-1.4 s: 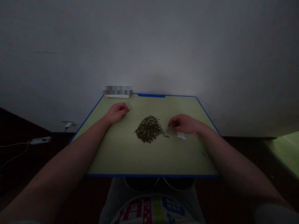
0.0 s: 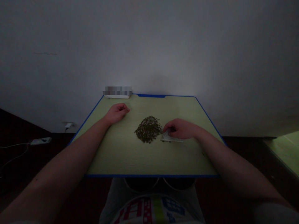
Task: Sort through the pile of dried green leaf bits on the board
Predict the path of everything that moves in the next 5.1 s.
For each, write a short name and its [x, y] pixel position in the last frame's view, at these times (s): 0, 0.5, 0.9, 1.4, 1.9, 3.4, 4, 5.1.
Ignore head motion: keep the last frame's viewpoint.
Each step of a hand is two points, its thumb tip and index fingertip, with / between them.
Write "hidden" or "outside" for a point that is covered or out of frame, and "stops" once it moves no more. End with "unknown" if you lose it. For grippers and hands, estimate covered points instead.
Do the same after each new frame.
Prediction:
clear plastic scraper: [171, 136] [170, 140] [167, 144] [162, 157] [151, 162] [141, 167] stops
small clump of dried leaf bits: [165, 140] [165, 144] [163, 147] [157, 158] [144, 161] [138, 174] hidden hidden
right hand: [171, 134]/[163, 133] [173, 136]/[166, 135] [169, 140]/[162, 138] [163, 151]/[160, 147] [152, 160]/[154, 154] [145, 164]/[139, 161] [145, 166]/[140, 160] [143, 165]/[136, 162]

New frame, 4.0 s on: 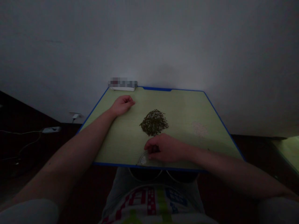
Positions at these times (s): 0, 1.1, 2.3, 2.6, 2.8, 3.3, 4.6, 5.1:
clear plastic scraper: [145, 159] [145, 159] [188, 103] [184, 112] [179, 118] [190, 123] [168, 107] [166, 109]
right hand: [151, 158]/[146, 152] [148, 157]/[142, 154] [189, 104]/[189, 99] [185, 109]/[180, 110] [180, 115]/[174, 117] [196, 123]/[189, 124] [173, 105]/[168, 103] [170, 107]/[165, 104]

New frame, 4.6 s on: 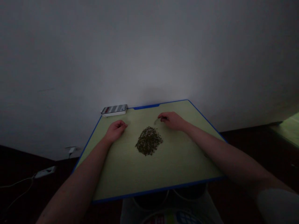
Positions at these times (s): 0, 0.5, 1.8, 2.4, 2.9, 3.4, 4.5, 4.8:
clear plastic scraper: [159, 121] [158, 124] [162, 128] [168, 133] [172, 130] [169, 136] [179, 143] [179, 142]
right hand: [163, 119]/[158, 118] [161, 121]/[156, 120] [166, 125]/[160, 124] [173, 130]/[166, 128] [176, 128]/[170, 126] [174, 134]/[168, 132] [182, 140]/[177, 139] [182, 138]/[177, 138]

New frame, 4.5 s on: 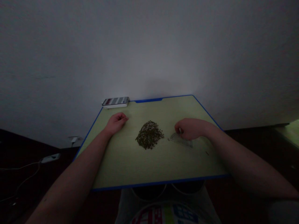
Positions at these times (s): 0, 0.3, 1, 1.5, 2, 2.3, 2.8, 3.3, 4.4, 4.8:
clear plastic scraper: [181, 139] [180, 138] [181, 141] [178, 142] [171, 153] [166, 160] [150, 177] [165, 168] [169, 150] [175, 148]

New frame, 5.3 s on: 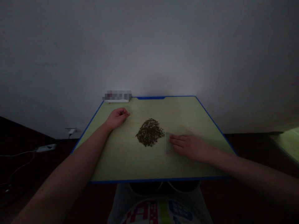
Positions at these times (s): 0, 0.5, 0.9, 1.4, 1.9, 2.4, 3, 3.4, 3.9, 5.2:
clear plastic scraper: [170, 143] [181, 135] [181, 142] [172, 136] [176, 140] [172, 142] [180, 140] [171, 140] [180, 139] [178, 113]
right hand: [176, 149]/[173, 148] [187, 139]/[182, 139] [189, 145]/[185, 145] [177, 139]/[174, 140] [183, 144]/[179, 144] [177, 146]/[175, 146] [187, 143]/[183, 145] [177, 145]/[173, 145] [188, 143]/[184, 144] [178, 112]/[176, 112]

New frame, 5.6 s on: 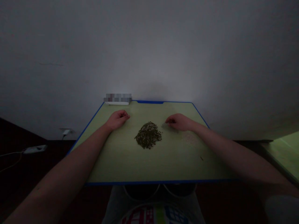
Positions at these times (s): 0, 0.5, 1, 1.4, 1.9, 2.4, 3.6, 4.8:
clear plastic scraper: [169, 127] [171, 136] [172, 135] [174, 130] [168, 117] [170, 126] [168, 130] [171, 140]
right hand: [170, 125]/[166, 124] [170, 132]/[166, 131] [174, 133]/[170, 131] [175, 128]/[171, 125] [170, 117]/[167, 115] [172, 125]/[168, 123] [173, 129]/[167, 127] [176, 140]/[170, 137]

